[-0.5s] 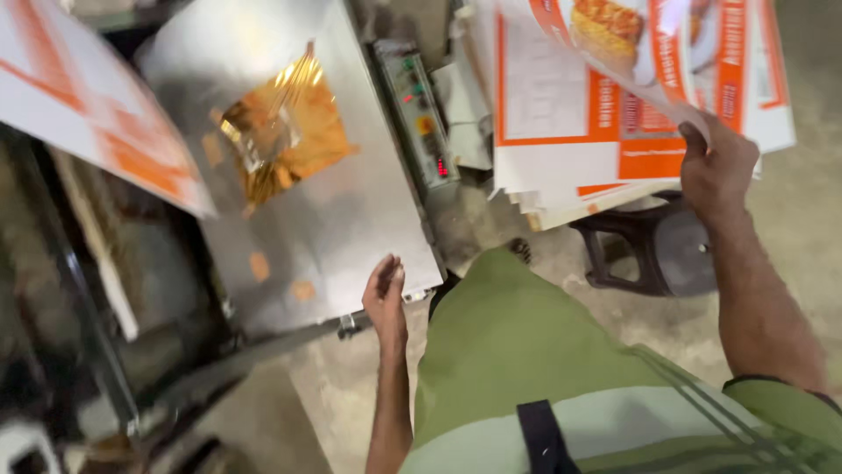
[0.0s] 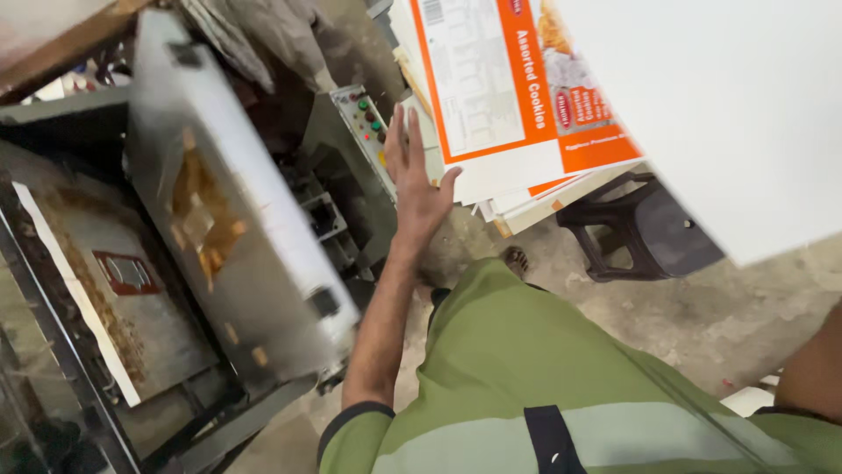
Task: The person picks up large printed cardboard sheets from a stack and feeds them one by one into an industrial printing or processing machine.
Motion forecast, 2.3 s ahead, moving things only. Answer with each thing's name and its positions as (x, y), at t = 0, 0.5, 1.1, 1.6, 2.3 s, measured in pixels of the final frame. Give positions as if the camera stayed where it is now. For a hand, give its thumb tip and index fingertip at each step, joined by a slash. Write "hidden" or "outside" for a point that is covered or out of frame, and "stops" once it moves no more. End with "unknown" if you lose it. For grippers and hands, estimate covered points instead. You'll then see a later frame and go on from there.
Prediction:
orange and white printed cookie-box sheet: (724, 105) (605, 91) (483, 77) (340, 155) (246, 235)
left hand: (462, 173)/(409, 115) (472, 151)/(472, 146) (390, 200)/(376, 181) (286, 274)/(271, 265) (208, 312)/(203, 307)

